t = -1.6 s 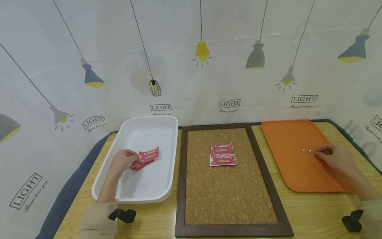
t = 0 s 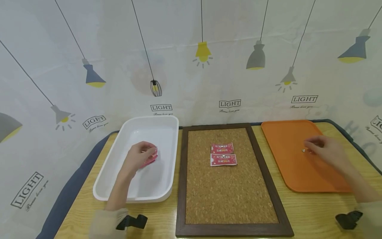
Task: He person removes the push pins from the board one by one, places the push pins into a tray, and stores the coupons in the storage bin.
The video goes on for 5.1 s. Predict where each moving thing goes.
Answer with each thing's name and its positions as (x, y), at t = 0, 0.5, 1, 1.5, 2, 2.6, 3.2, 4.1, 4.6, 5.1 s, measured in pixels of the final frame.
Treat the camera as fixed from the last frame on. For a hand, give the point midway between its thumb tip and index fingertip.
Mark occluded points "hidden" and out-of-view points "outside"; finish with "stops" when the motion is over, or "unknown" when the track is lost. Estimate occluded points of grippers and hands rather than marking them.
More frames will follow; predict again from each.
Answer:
left hand: (157, 147) (175, 147) (192, 149) (207, 150) (209, 152) (211, 153) stops
right hand: (299, 142) (281, 141) (264, 142) (246, 144) (230, 150) (224, 153) stops

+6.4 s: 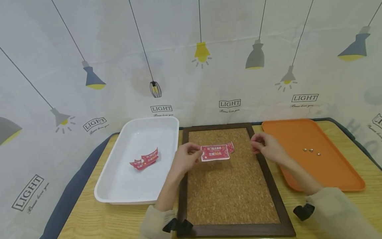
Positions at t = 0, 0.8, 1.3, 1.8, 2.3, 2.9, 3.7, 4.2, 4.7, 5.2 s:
red coupon: (215, 153) (183, 145) (163, 151) (153, 158) (151, 161) (150, 162) (150, 167) stops
silver push pin: (251, 143) (280, 140) (294, 139) (304, 140) (308, 150) (307, 153) stops
left hand: (202, 149) (172, 144) (153, 148) (146, 154) (143, 158) (141, 160) (140, 157) (148, 150) (166, 146) (188, 146)
right hand: (249, 141) (276, 138) (289, 138) (299, 139) (303, 148) (301, 152) (304, 148) (299, 142) (282, 139) (264, 139)

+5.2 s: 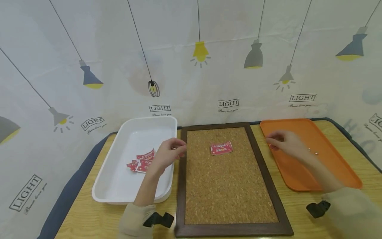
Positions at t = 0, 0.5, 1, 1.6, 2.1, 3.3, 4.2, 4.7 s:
silver push pin: (221, 146) (221, 146) (221, 146) (221, 145) (220, 145) (221, 145) (225, 144) (236, 138)
left hand: (187, 145) (205, 147) (208, 147) (212, 146) (212, 147) (212, 147) (210, 149) (205, 146)
right hand: (263, 138) (242, 140) (225, 141) (222, 142) (219, 144) (220, 145) (224, 142) (236, 137)

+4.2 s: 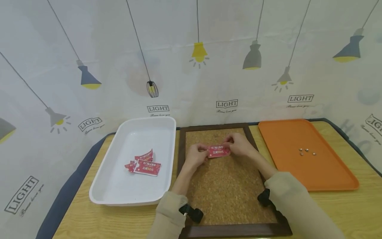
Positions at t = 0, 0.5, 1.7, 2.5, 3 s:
red coupon: (219, 151) (215, 148) (170, 145) (152, 152) (149, 158)
silver push pin: (224, 144) (235, 138) (280, 138) (307, 146) (310, 154)
left hand: (209, 149) (203, 146) (162, 145) (145, 155) (143, 160)
right hand: (223, 143) (234, 138) (276, 137) (300, 145) (304, 151)

